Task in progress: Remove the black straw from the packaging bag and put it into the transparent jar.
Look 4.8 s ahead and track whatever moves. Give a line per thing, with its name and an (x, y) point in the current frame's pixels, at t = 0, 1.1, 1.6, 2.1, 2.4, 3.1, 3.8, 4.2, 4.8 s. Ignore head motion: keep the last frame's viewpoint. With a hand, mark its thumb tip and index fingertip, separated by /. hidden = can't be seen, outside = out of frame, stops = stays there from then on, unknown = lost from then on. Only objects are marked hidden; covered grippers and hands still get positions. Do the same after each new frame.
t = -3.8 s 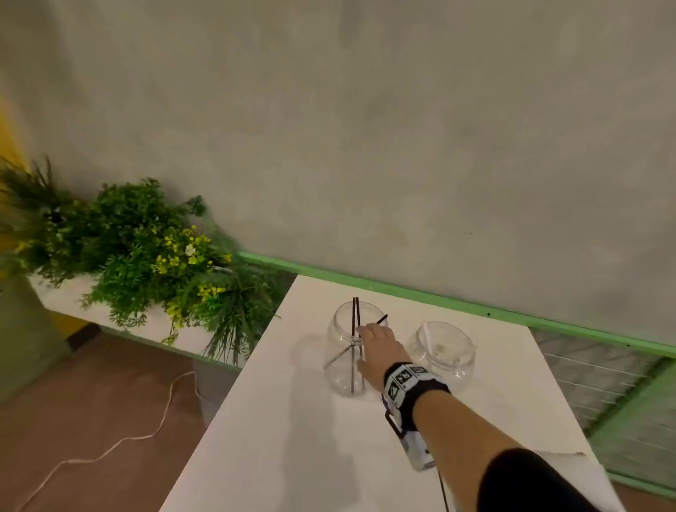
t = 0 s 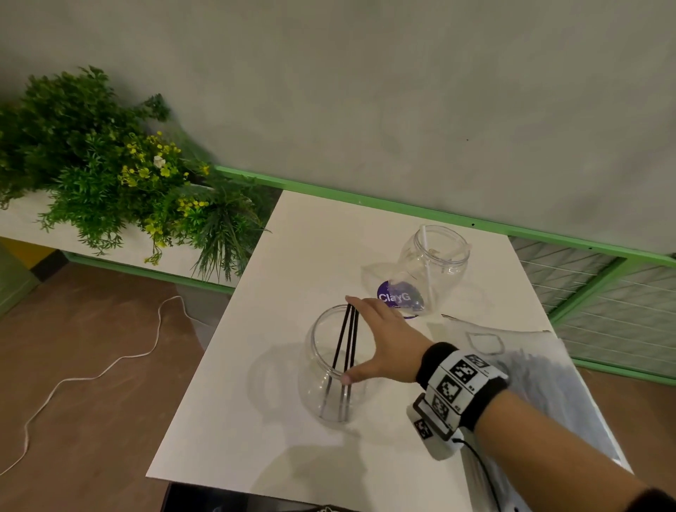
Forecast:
frosted Dazy zip bag: (533, 396) hidden hidden hidden (534, 420) (463, 340) (482, 363) (509, 366) (500, 361)
bundle of black straws: (544, 406) hidden hidden hidden (536, 430) (465, 367) (490, 394) (513, 390) (503, 384)

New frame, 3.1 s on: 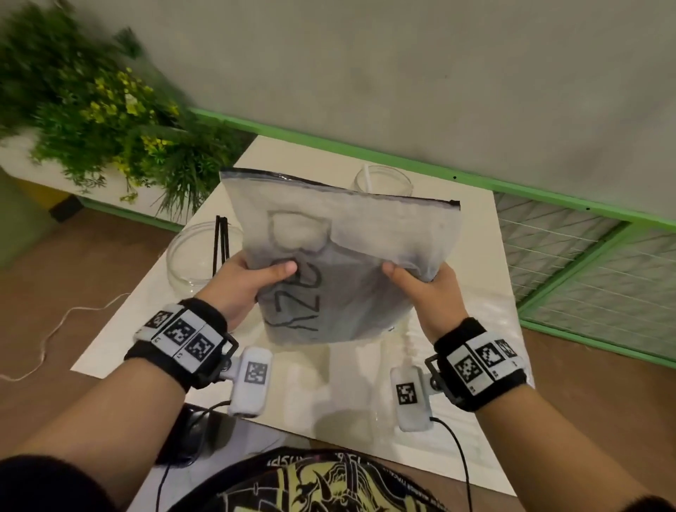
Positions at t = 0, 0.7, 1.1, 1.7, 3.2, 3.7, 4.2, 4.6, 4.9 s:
frosted Dazy zip bag: (338, 264) (324, 277) (350, 282) (358, 282) (337, 261) (334, 270) (337, 273) (339, 284) (345, 283)
bundle of black straws: (336, 290) (326, 308) (349, 305) (356, 304) (336, 283) (334, 276) (340, 274) (338, 253) (341, 289)
left hand: (296, 266)/(294, 246) (227, 197)/(231, 194) (382, 186)/(384, 158) (409, 198)/(402, 193) (281, 191)/(294, 186) (317, 194)/(328, 184) (323, 224)/(320, 194) (331, 224)/(321, 187) (348, 265)/(324, 185)
right hand: (387, 267)/(390, 253) (449, 204)/(448, 199) (430, 213)/(435, 208) (431, 208)/(434, 206) (454, 203)/(449, 187) (396, 254)/(384, 236) (383, 227)/(392, 231) (385, 263)/(390, 264) (398, 217)/(389, 223)

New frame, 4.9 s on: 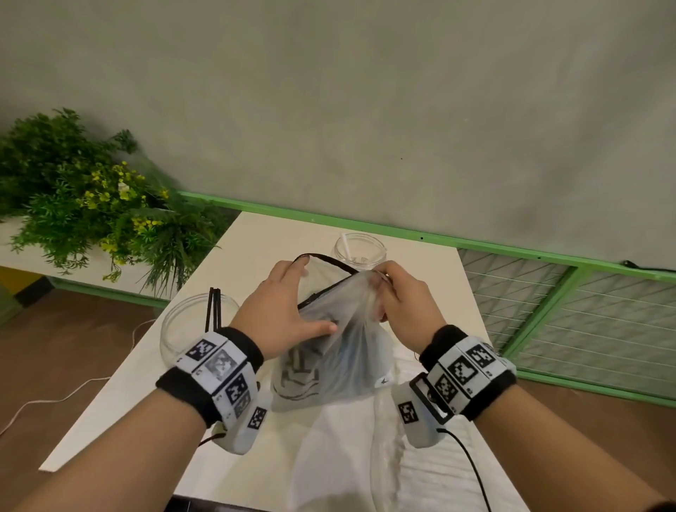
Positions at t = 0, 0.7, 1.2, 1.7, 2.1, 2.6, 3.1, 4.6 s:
frosted Dazy zip bag: (336, 340) (326, 351) (325, 353) (338, 361) (336, 366) (331, 370) (322, 381) (177, 360)
bundle of black straws: (333, 346) (328, 310) (329, 314) (334, 324) (334, 330) (333, 329) (322, 341) (194, 324)
left hand: (338, 323)/(311, 255) (296, 312)/(309, 255) (300, 319)/(308, 257) (308, 343)/(313, 351) (331, 379)/(330, 304) (328, 377)/(323, 296) (317, 377)/(312, 329) (164, 338)/(161, 309)
right hand: (377, 277)/(370, 283) (360, 347)/(369, 351) (366, 353)/(351, 317) (385, 335)/(369, 306) (348, 337)/(361, 317) (332, 367)/(344, 303) (320, 382)/(314, 326) (201, 347)/(220, 318)

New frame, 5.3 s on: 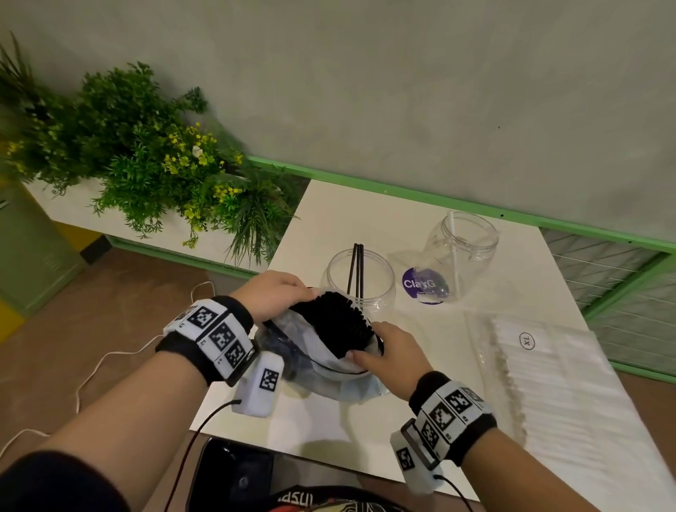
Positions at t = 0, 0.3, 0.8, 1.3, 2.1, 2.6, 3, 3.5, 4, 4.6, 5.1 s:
frosted Dazy zip bag: (322, 359) (325, 359) (325, 361) (328, 367) (297, 359) (302, 364) (303, 365) (298, 364) (295, 358) (295, 356) (307, 350)
bundle of black straws: (336, 322) (338, 323) (339, 325) (335, 330) (311, 315) (317, 320) (318, 320) (319, 316) (326, 317) (317, 315) (315, 305)
left hand: (319, 292)/(311, 306) (318, 290)/(311, 294) (307, 291)/(339, 291) (327, 301)/(320, 310) (289, 332)/(293, 298) (295, 333)/(286, 323) (294, 338)/(291, 307) (295, 337)/(293, 313) (301, 307)/(287, 308) (264, 292)/(260, 295) (277, 333)/(273, 297)
right hand: (351, 351)/(361, 344) (352, 348)/(361, 338) (352, 342)/(360, 325) (350, 346)/(357, 333) (330, 338)/(328, 336) (340, 347)/(349, 328) (361, 334)/(353, 322) (301, 338)/(325, 289) (325, 328)/(334, 298) (326, 317)/(332, 297) (335, 296)/(340, 278)

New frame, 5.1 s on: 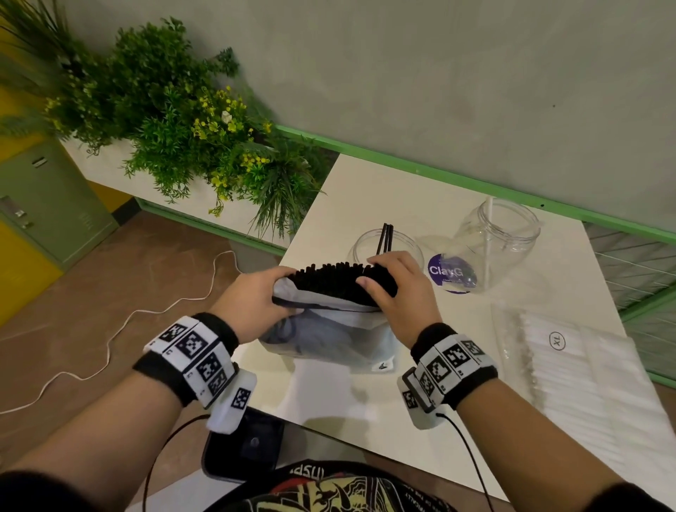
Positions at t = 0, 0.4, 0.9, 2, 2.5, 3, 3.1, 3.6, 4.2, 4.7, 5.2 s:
frosted Dazy zip bag: (330, 329) (317, 324) (318, 321) (325, 326) (328, 333) (335, 339) (337, 341) (344, 340) (329, 340) (345, 340) (345, 341)
left hand: (300, 309)/(298, 272) (304, 303)/(300, 286) (277, 292)/(280, 286) (308, 301)/(294, 259) (306, 311)/(311, 257) (312, 310)/(322, 270) (314, 308)/(322, 270) (316, 308)/(320, 272) (313, 309)/(318, 274) stops
right hand: (362, 277)/(368, 259) (343, 334)/(345, 296) (355, 343)/(334, 326) (345, 333)/(334, 329) (332, 325)/(340, 293) (340, 315)/(349, 300) (351, 303)/(361, 282) (377, 283)/(373, 270) (339, 326)/(340, 317) (408, 264)/(407, 252) (393, 273)/(388, 270)

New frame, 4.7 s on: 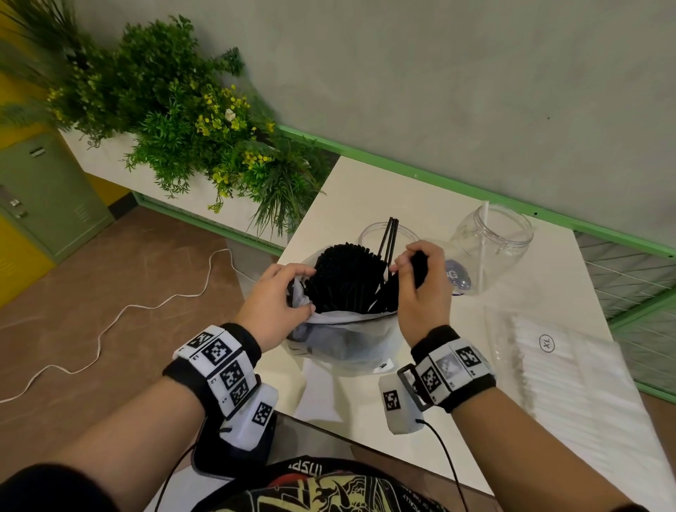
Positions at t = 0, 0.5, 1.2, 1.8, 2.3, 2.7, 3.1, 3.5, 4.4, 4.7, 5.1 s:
frosted Dazy zip bag: (343, 333) (343, 333) (326, 327) (336, 333) (326, 330) (333, 335) (346, 337) (348, 337) stops
bundle of black straws: (351, 279) (353, 281) (356, 279) (355, 281) (356, 278) (359, 278) (361, 284) (363, 286) (366, 284) stops
left hand: (312, 305)/(316, 270) (312, 305)/(318, 270) (317, 303)/(314, 255) (320, 313)/(305, 279) (316, 320)/(317, 291) (322, 313)/(321, 289) (318, 310)/(321, 291) (320, 306)/(322, 290) (322, 306)/(321, 287) (325, 304)/(324, 284) (327, 310)/(326, 285)
right hand: (406, 260)/(406, 248) (392, 269)/(387, 266) (336, 348)/(339, 331) (364, 319)/(362, 307) (330, 326)/(337, 298) (348, 314)/(353, 290) (391, 287)/(389, 249) (387, 297)/(389, 259) (406, 284)/(399, 262) (393, 293)/(395, 258) (393, 274)/(404, 246)

